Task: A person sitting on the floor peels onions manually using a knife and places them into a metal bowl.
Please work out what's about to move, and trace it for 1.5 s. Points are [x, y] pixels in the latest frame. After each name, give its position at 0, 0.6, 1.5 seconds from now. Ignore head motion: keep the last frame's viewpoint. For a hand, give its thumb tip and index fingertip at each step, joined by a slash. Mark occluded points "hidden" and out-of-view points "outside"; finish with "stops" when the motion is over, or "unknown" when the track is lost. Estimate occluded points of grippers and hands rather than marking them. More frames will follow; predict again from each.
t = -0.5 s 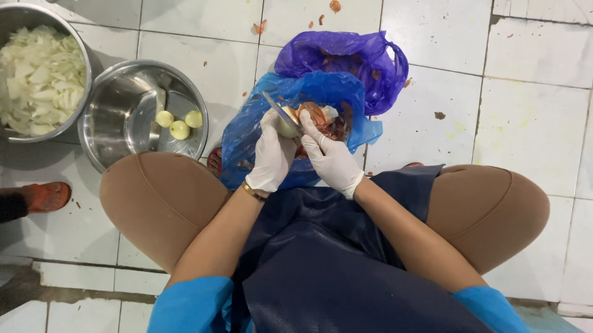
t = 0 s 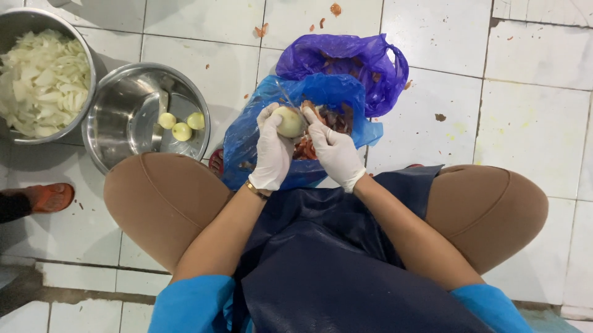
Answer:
pale yellow onion: [288, 122] [293, 136] [193, 146]
small kitchen knife: [295, 105] [319, 91] [311, 130]
left hand: [275, 114]/[274, 107] [290, 130]/[297, 108] [195, 145]/[190, 146]
right hand: [308, 125]/[303, 106] [326, 111]/[329, 94] [318, 146]/[312, 131]

